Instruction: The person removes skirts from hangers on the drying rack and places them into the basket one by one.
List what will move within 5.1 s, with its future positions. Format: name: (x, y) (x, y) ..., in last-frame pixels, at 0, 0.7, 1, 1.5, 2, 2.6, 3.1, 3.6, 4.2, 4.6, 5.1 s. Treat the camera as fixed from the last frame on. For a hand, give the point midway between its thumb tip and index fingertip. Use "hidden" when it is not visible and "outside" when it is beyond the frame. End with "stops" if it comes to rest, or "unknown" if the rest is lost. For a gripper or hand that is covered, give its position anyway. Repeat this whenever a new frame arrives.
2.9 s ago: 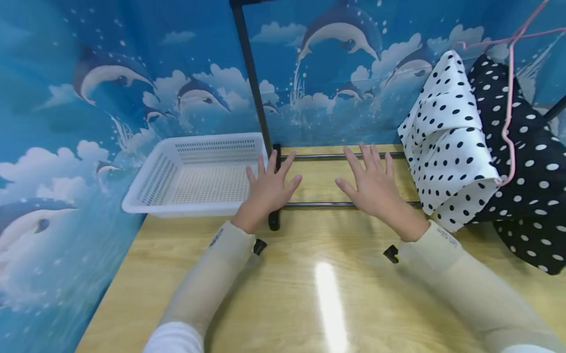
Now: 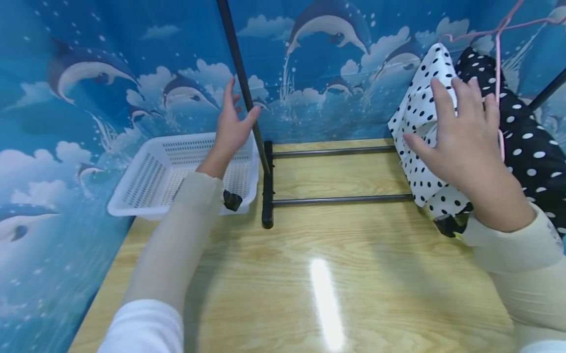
white polka-dot skirt: (423, 127) (423, 127) (423, 127) (423, 127) (423, 127) (427, 135) (432, 135) (434, 130) (433, 131) (433, 133) (428, 133)
pink wire hanger: (498, 64) (498, 64) (498, 64) (498, 64) (498, 64) (487, 58) (491, 58) (491, 54) (490, 56) (492, 57) (484, 57)
left hand: (245, 88) (240, 70) (242, 64) (240, 60) (240, 62) stops
right hand: (425, 106) (460, 102) (482, 96) (496, 96) (498, 99) (484, 107) (483, 112) (483, 109) stops

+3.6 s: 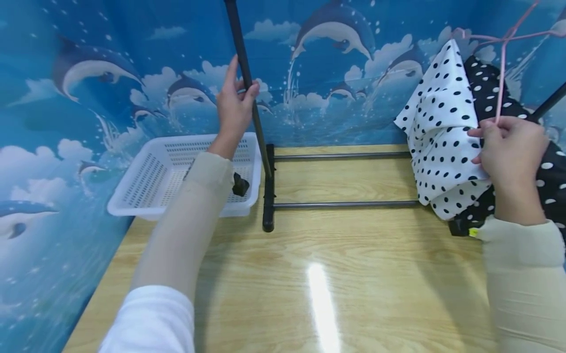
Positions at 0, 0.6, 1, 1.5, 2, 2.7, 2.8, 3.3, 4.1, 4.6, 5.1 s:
white polka-dot skirt: (445, 135) (444, 136) (444, 137) (440, 137) (434, 136) (424, 137) (423, 136) (413, 136) (386, 147) (387, 140) (375, 144)
pink wire hanger: (503, 61) (503, 62) (503, 63) (498, 63) (496, 62) (490, 60) (484, 59) (475, 60) (445, 69) (445, 62) (437, 66)
right hand: (487, 117) (487, 115) (487, 114) (486, 113) (488, 111) (475, 118) (475, 116) (465, 123) (446, 132) (442, 132) (439, 137)

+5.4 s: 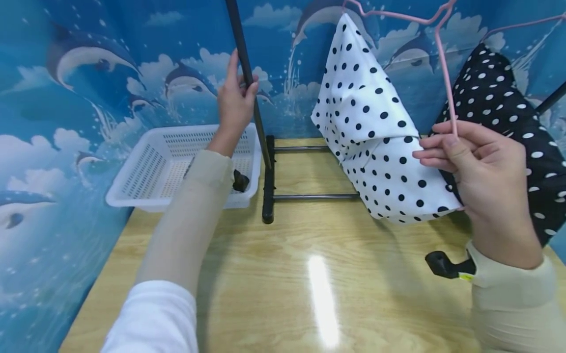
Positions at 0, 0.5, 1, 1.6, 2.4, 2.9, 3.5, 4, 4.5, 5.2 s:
white polka-dot skirt: (374, 131) (366, 140) (360, 146) (361, 144) (355, 146) (357, 145) (355, 144) (365, 139) (362, 140) (358, 142)
pink wire hanger: (440, 48) (428, 57) (419, 65) (415, 71) (406, 74) (407, 73) (412, 71) (423, 68) (423, 66) (418, 67)
left hand: (247, 63) (246, 64) (246, 65) (246, 65) (247, 70) (262, 86) (284, 118) (298, 146) (312, 158) (322, 161)
right hand: (438, 130) (429, 140) (421, 146) (411, 150) (405, 153) (406, 152) (410, 154) (420, 153) stops

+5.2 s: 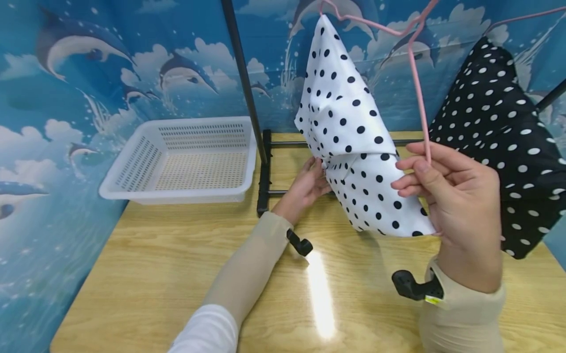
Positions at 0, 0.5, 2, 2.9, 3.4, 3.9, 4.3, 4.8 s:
white polka-dot skirt: (351, 137) (351, 138) (354, 138) (348, 137) (344, 134) (343, 134) (340, 133) (336, 137)
pink wire hanger: (413, 60) (418, 59) (441, 59) (434, 62) (431, 62) (430, 66) (434, 65) (417, 76)
left hand: (318, 156) (317, 158) (303, 153) (293, 141) (284, 132) (276, 123) (270, 120) (269, 119)
right hand: (413, 153) (416, 151) (431, 137) (424, 137) (421, 138) (420, 141) (422, 141) (415, 144)

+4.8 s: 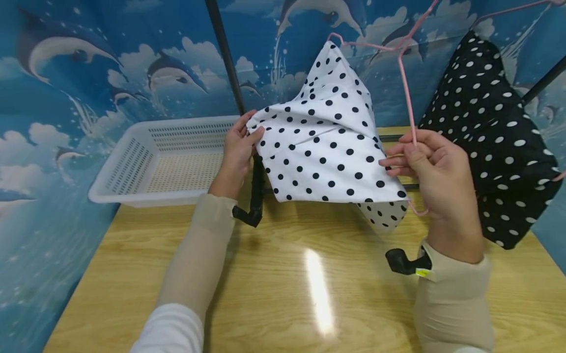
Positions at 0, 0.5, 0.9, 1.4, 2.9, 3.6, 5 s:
white polka-dot skirt: (325, 134) (323, 135) (328, 141) (338, 146) (337, 149) (342, 150) (332, 152)
pink wire hanger: (402, 72) (405, 75) (415, 76) (426, 76) (418, 77) (423, 80) (410, 80)
left hand: (259, 118) (258, 115) (263, 123) (273, 139) (270, 148) (278, 151) (267, 152)
right hand: (402, 140) (399, 140) (403, 132) (413, 128) (408, 130) (413, 128) (406, 132)

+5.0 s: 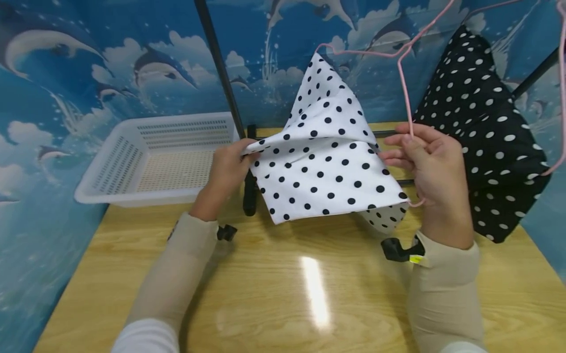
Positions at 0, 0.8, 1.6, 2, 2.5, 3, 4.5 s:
white polka-dot skirt: (325, 149) (321, 147) (326, 154) (328, 155) (322, 157) (313, 153) (320, 152)
left hand: (259, 150) (252, 147) (260, 167) (263, 172) (251, 164) (236, 154) (242, 172)

